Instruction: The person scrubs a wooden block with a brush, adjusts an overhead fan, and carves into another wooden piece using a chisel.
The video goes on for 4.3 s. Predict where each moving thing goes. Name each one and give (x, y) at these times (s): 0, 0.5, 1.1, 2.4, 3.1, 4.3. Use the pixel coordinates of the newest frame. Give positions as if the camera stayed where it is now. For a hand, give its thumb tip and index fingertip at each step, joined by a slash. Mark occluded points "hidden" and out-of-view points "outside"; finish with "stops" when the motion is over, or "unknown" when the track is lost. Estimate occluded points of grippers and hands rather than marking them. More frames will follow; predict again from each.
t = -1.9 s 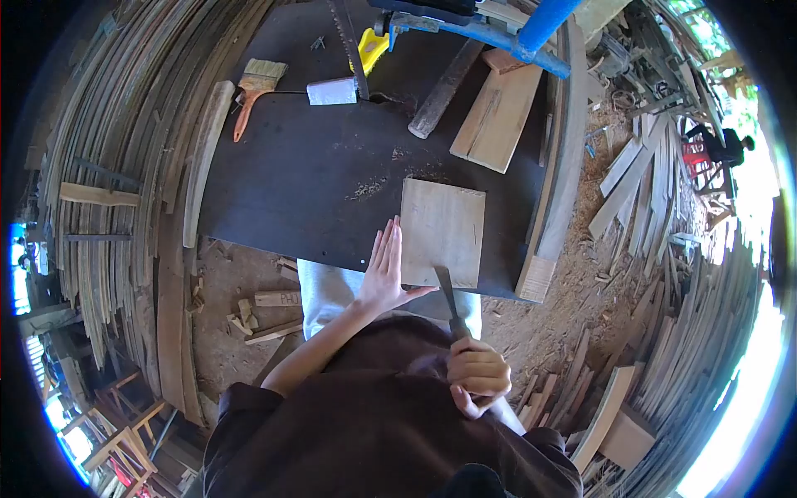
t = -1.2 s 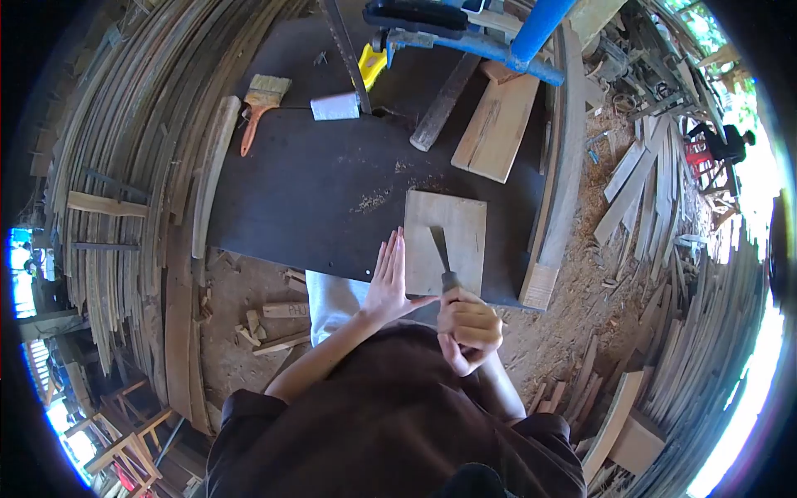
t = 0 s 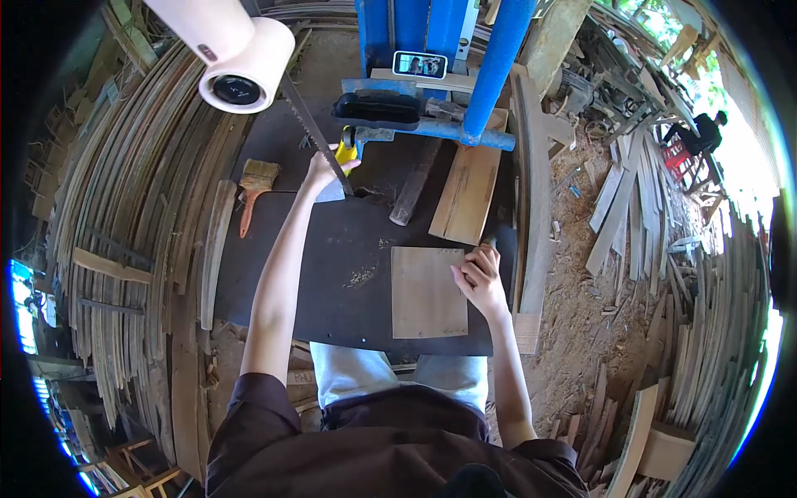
wooden-handled chisel: (489, 244) (488, 261) stops
yellow scrub brush: (346, 152) (283, 172) (414, 318) (409, 273) (417, 230) (414, 229)
left hand: (358, 163)/(347, 151) (296, 188)/(278, 174) (413, 346)/(404, 300) (422, 280)/(416, 249) (431, 233)/(426, 206) (427, 233)/(421, 206)
right hand: (454, 269)/(465, 274) (466, 294)/(472, 299) (459, 299)/(458, 289) (465, 290)/(455, 279) stops

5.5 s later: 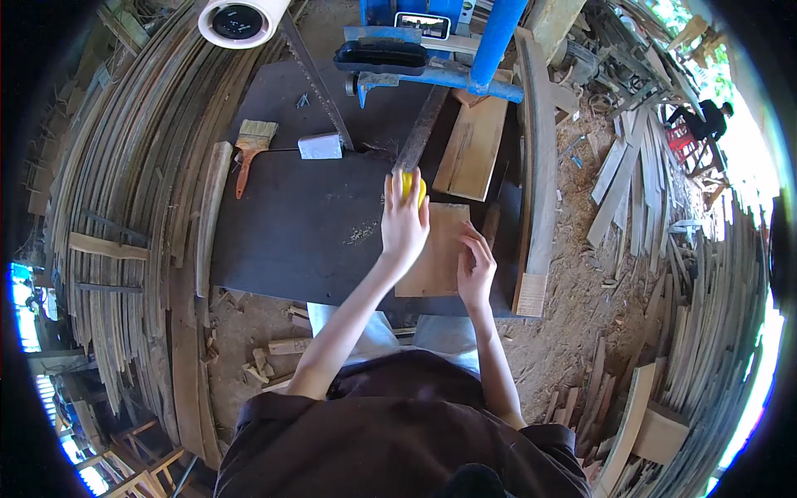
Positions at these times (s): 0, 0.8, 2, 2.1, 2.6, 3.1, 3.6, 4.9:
yellow scrub brush: (410, 194) (432, 233) (472, 268) (465, 269) (471, 276) (474, 273) (451, 258) (479, 231)
left hand: (425, 198)/(416, 169) (438, 248)/(441, 206) (466, 288)/(488, 270) (460, 290)/(482, 272) (466, 293)/(488, 276) (466, 287)/(490, 274) (440, 275)/(465, 260) (477, 249)/(495, 232)
right hand: (466, 251)/(460, 238) (496, 261)/(490, 244) (463, 306)/(463, 296) (464, 306)/(464, 296) (478, 310)/(477, 296) (491, 306)/(487, 294) (492, 304)/(487, 290) (441, 303)/(447, 296)

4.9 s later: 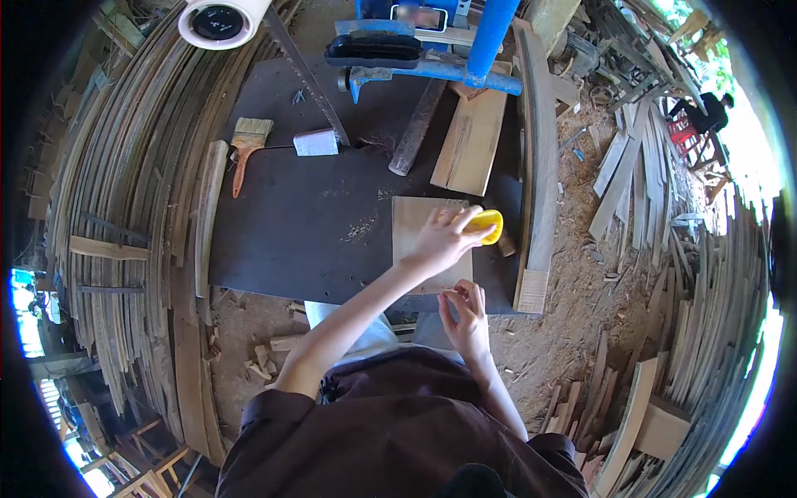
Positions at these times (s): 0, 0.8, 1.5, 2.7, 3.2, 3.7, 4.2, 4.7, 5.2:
yellow scrub brush: (478, 227) (415, 230) (412, 215) (326, 215) (302, 252) (303, 256) (310, 256) (393, 292) (405, 221)
square wooden block: (432, 245) (433, 249) (436, 246) (431, 246) (421, 262) (438, 258) (429, 249) (424, 267) (433, 269)
left hand: (477, 245)/(495, 228) (411, 249)/(430, 234) (409, 236)/(424, 213) (332, 228)/(329, 202) (309, 264)/(300, 239) (311, 268)/(303, 243) (316, 268)/(309, 245) (397, 313)/(396, 286) (414, 238)/(414, 211)
right hand: (440, 300)/(446, 294) (442, 297)/(450, 297) (442, 296)/(449, 296) (446, 296)/(454, 285) (471, 254)/(478, 253) (484, 235)/(492, 240) (475, 235)/(483, 239) (449, 309)/(453, 306) (441, 316)/(449, 308)

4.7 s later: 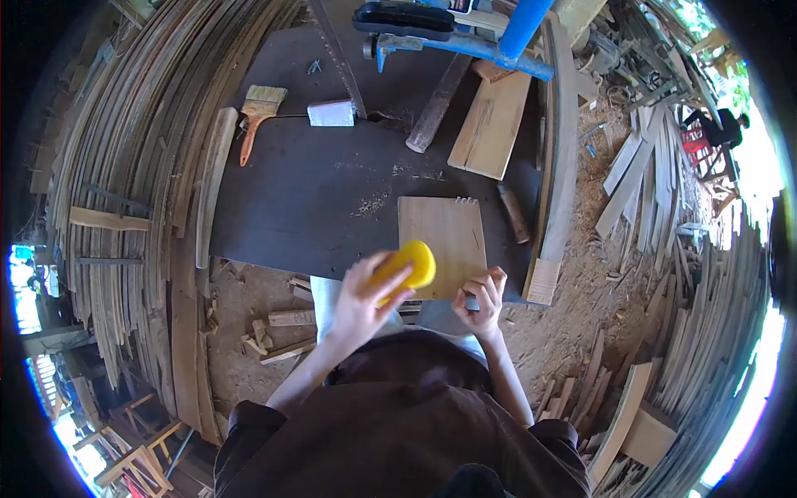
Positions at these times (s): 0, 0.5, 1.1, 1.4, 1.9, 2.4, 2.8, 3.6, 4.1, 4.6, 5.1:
yellow scrub brush: (405, 271) (421, 198) (427, 208) (434, 240) (462, 229) (470, 219) (475, 248) (447, 225) (424, 208) (416, 230) (482, 235)
left hand: (408, 293)/(409, 265) (429, 217)/(432, 189) (433, 228)/(441, 203) (437, 262)/(448, 238) (457, 250)/(473, 228) (464, 241)/(487, 225) (459, 266)/(489, 256) (425, 304)/(389, 221) (423, 301)/(372, 228) (425, 309)/(380, 229) (433, 306)/(406, 216)
right hand: (459, 293)/(465, 289) (451, 299)/(459, 292) (452, 298)/(460, 292) (451, 299)/(459, 293) (449, 298)/(459, 293) (459, 303)/(477, 288) (490, 302)/(505, 285) (443, 242)/(442, 206) (417, 227)/(420, 186) (412, 249)/(413, 211) (468, 249)/(485, 218)

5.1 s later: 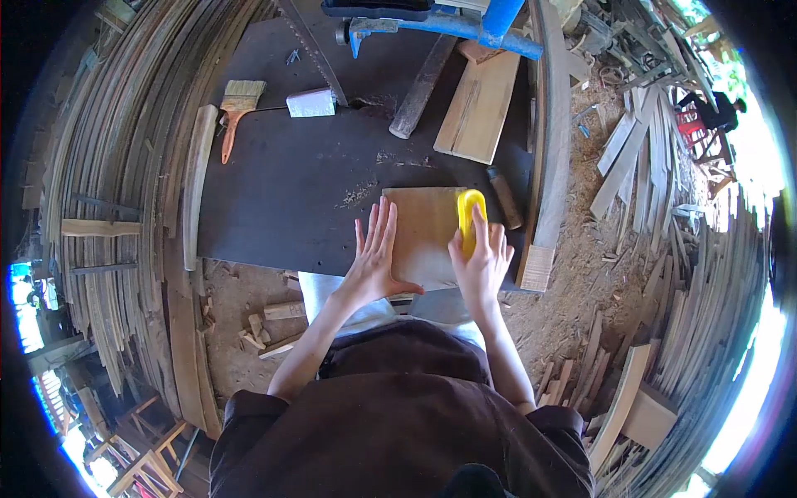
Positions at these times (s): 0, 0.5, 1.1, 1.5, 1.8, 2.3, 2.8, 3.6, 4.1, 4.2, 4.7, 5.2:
yellow scrub brush: (472, 223) (482, 196) (478, 203) (476, 204) (487, 223) (447, 254) (487, 240) (468, 215) (490, 215) (505, 211) (490, 199) (493, 230)
left hand: (423, 297)/(391, 206) (428, 296)/(393, 207) (437, 241)/(406, 183) (432, 203)/(419, 178) (432, 202)/(427, 182) (417, 201)/(425, 179) (426, 206)/(422, 180) stops
right hand: (458, 238)/(475, 205) (477, 205)/(489, 178) (462, 216)/(479, 182) (458, 214)/(481, 180) (469, 235)/(495, 200) (456, 266)/(447, 227) (473, 248)/(509, 220) (455, 225)/(470, 196) (478, 224)/(489, 197) (492, 223)/(506, 197) (478, 214)/(485, 186) (481, 243)/(496, 219)

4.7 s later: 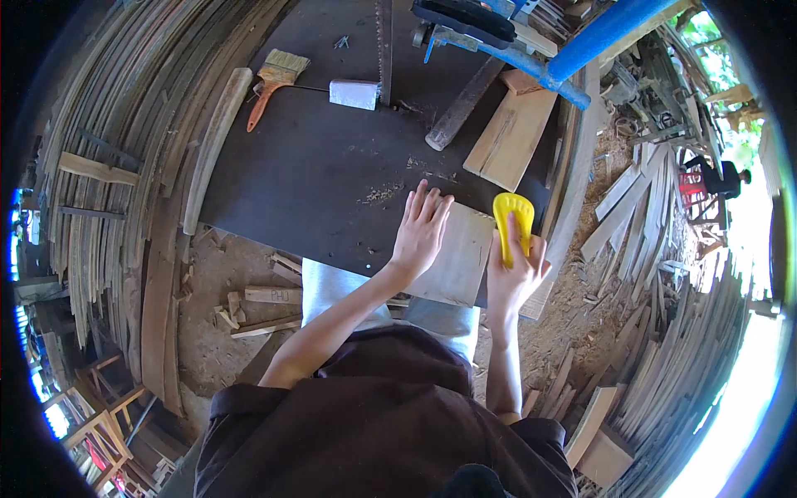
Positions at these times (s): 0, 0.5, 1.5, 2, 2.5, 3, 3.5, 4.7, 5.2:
yellow scrub brush: (513, 225) (510, 255) (425, 258) (428, 269) (437, 242) (447, 258) (488, 305) (503, 299) (497, 295)
square wooden block: (453, 252) (452, 251) (453, 248) (453, 246) (455, 250) (456, 250) (455, 253) (372, 189) (246, 154)
right hand: (498, 238)/(513, 213) (496, 265)/(515, 245) (421, 279)/(426, 242) (429, 295)/(428, 260) (428, 267)/(435, 229) (435, 283)/(451, 246) (477, 325)/(488, 296) (495, 319)/(514, 293) (487, 314)/(507, 288)

